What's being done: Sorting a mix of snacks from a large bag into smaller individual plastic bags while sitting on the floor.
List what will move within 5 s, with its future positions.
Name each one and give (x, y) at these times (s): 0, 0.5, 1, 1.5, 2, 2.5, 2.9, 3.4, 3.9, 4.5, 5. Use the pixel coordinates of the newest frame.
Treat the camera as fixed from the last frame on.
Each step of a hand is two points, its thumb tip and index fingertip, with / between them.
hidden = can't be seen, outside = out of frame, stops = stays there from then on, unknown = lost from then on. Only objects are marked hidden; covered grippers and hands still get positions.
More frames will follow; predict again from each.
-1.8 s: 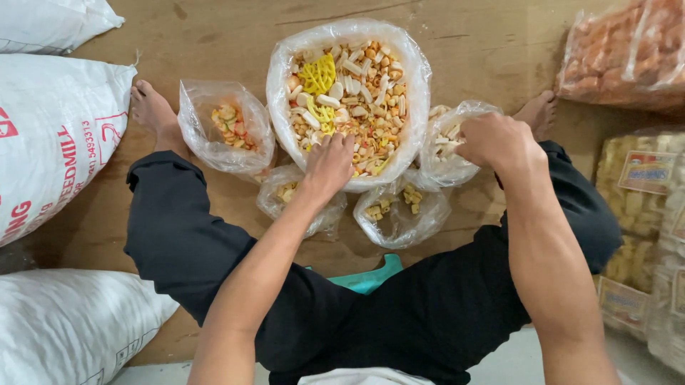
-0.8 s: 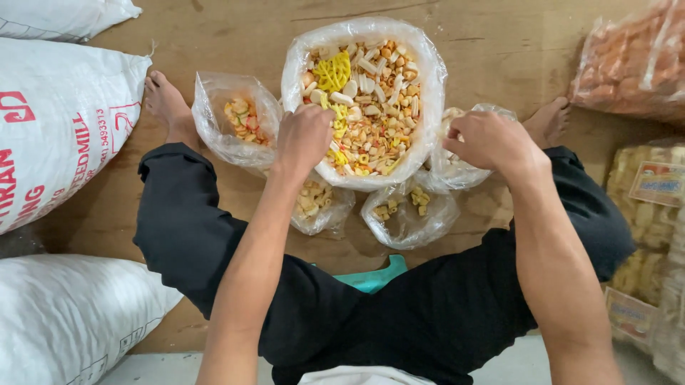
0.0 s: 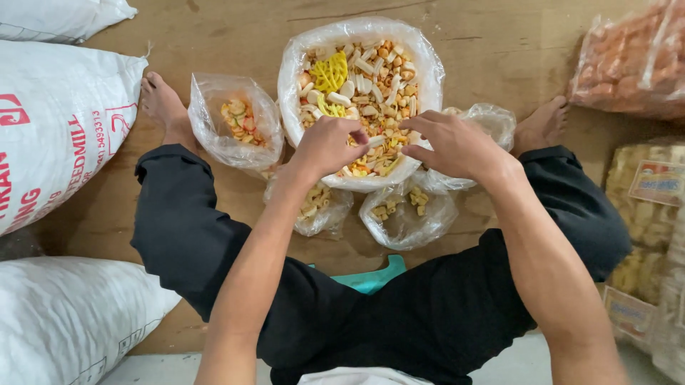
white stick cracker: (374, 142) (422, 143) (477, 131) hidden hidden hidden hidden hidden hidden hidden hidden
left hand: (366, 147)/(365, 147) (350, 137)/(354, 117) (326, 136)/(326, 132) (328, 134)/(326, 124) (380, 150)/(384, 113) (351, 155)/(354, 129) (340, 151)/(340, 131) (346, 163)/(347, 141) (341, 157)/(339, 137) (332, 136)/(337, 108) (312, 124)/(312, 106)
right hand: (405, 146)/(404, 130) (432, 144)/(437, 143) (468, 139)/(475, 131) (434, 140)/(437, 130) (414, 139)/(415, 131) (423, 148)/(419, 139) (397, 151)/(402, 147) (452, 133)/(458, 133) (415, 136)/(411, 127) (375, 123)/(375, 115) (385, 109)/(382, 101)

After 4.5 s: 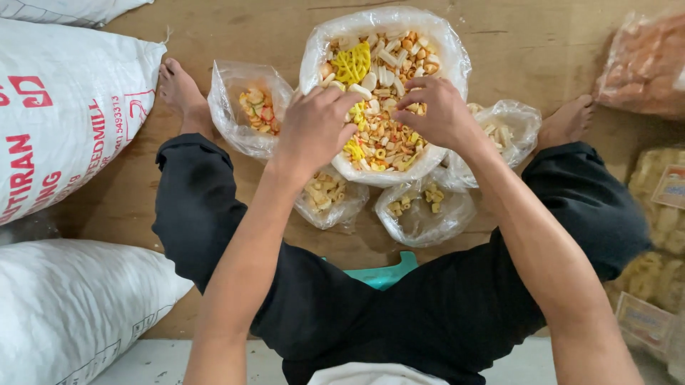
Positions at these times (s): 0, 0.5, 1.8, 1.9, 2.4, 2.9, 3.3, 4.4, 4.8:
left hand: (355, 129)/(362, 101) (335, 116)/(336, 97) (388, 133)/(385, 119) (387, 133)/(385, 121) (327, 192)/(323, 183) (334, 158)/(330, 150) (339, 156)/(333, 148) (323, 186)/(320, 174) (330, 174)/(326, 165)
right hand: (398, 117)/(399, 109) (411, 103)/(408, 94) (390, 123)/(387, 128) (389, 122)/(385, 128) (400, 130)/(405, 133) (389, 132)/(389, 127) (385, 132)/(388, 125) (414, 132)/(417, 130) (410, 131)/(414, 128)

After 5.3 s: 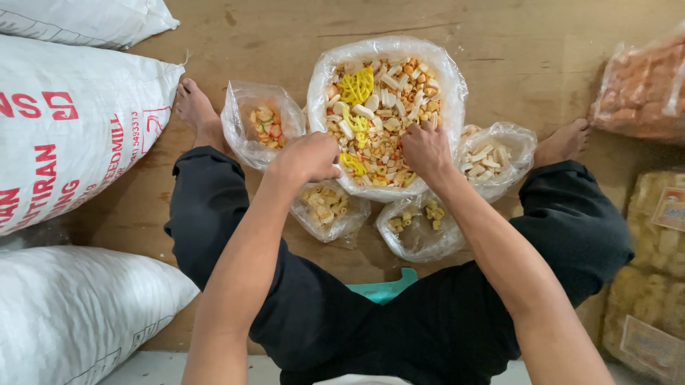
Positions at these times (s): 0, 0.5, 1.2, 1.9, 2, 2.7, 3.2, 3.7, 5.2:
left hand: (337, 178)/(334, 172) (363, 154)/(363, 141) (325, 207)/(322, 201) (341, 172)/(337, 165) (345, 170)/(342, 165) (367, 160)/(368, 148) (396, 173)/(400, 147) (406, 231)/(415, 200) (358, 186)/(359, 175)
right hand: (407, 146)/(408, 144) (376, 144)/(382, 140) (389, 178)/(386, 174) (402, 157)/(408, 154) (416, 153)/(423, 152) (499, 143)/(501, 134) (429, 140)/(423, 116) (479, 159)/(476, 155) (412, 139)/(408, 130)

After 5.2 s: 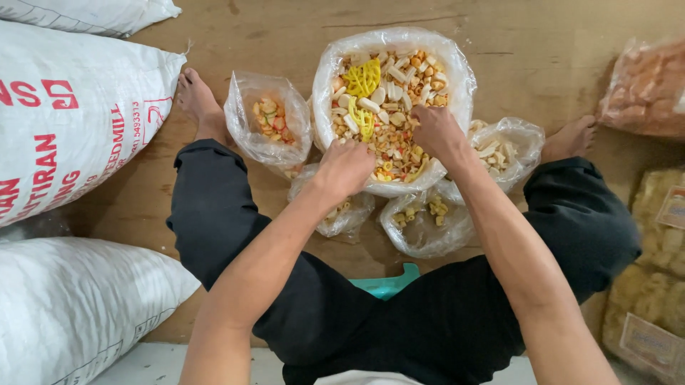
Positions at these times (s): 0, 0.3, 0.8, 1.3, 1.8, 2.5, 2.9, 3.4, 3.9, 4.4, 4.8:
left hand: (361, 180)/(363, 169) (361, 178)/(362, 169) (390, 143)/(384, 130) (336, 207)/(337, 192) (349, 182)/(346, 174) (386, 134)/(388, 124) (382, 126)/(382, 120) (380, 140)/(377, 136) (377, 133)/(375, 129) (378, 133)/(377, 129) (386, 126)/(383, 119)
right hand: (417, 133)/(413, 124) (420, 139)/(416, 131) (379, 140)/(382, 135) (428, 135)/(425, 124) (429, 134)/(428, 133) (385, 135)/(386, 130) (387, 129)/(387, 115) (414, 130)/(410, 122) (400, 125)/(388, 113) (407, 131)/(407, 127) (390, 121)/(387, 109)

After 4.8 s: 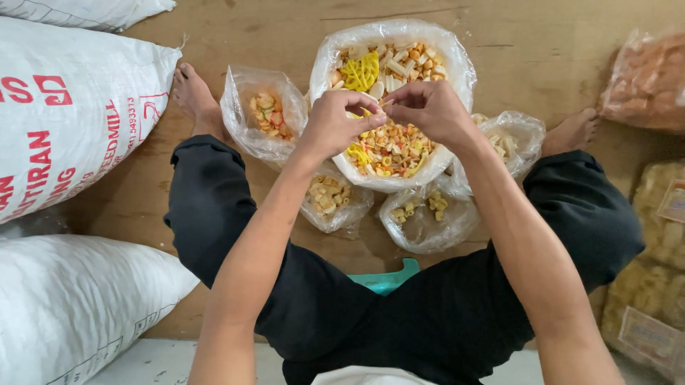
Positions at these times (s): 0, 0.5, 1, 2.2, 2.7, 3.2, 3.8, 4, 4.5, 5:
thin tan snack piece: (383, 106) (400, 107) (406, 121) hidden hidden hidden hidden hidden hidden hidden
yellow lattice cracker piece: hidden hidden hidden hidden hidden hidden hidden (388, 156) (381, 140) (372, 129)
left hand: (385, 120)/(382, 113) (401, 116)/(383, 102) (409, 134)/(401, 108) (352, 186)/(355, 174) (345, 164)/(346, 154) (332, 148)/(328, 132) (345, 158)/(342, 143) (345, 158)/(344, 144) (361, 151)/(361, 141) (357, 150)/(356, 137)
right hand: (389, 115)/(386, 103) (399, 125)/(400, 110) (409, 141)/(408, 119) (436, 145)/(431, 134) (398, 155)/(393, 150) (389, 152)/(385, 138) (390, 167)/(387, 169) (397, 165)/(386, 152) (398, 148)/(387, 122) (408, 160)/(402, 152)

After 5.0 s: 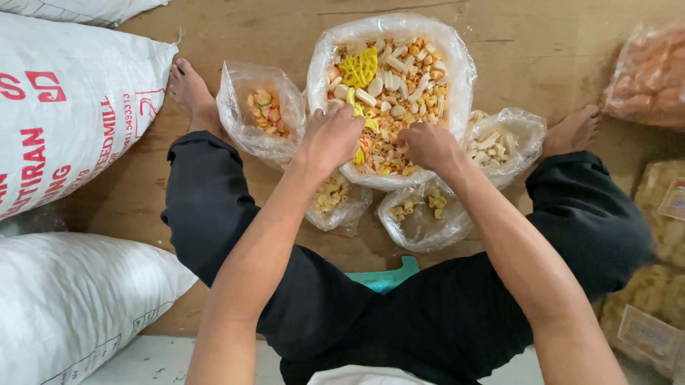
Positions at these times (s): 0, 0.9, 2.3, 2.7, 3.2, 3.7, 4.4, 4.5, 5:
left hand: (355, 146)/(355, 132) (375, 158)/(379, 162) (389, 123)/(389, 114) (388, 124)/(387, 112) (394, 114)/(394, 102) (394, 111)/(392, 97) (390, 97)/(384, 89) (391, 99)/(385, 92) (392, 107)/(390, 97)
right hand: (407, 156)/(402, 148) (404, 136)/(407, 136) (418, 151)/(416, 143) (414, 141)/(412, 141) (405, 111)/(404, 98) (397, 105)/(398, 92) (402, 121)/(398, 109) (407, 128)/(394, 111) (398, 111)/(395, 103)

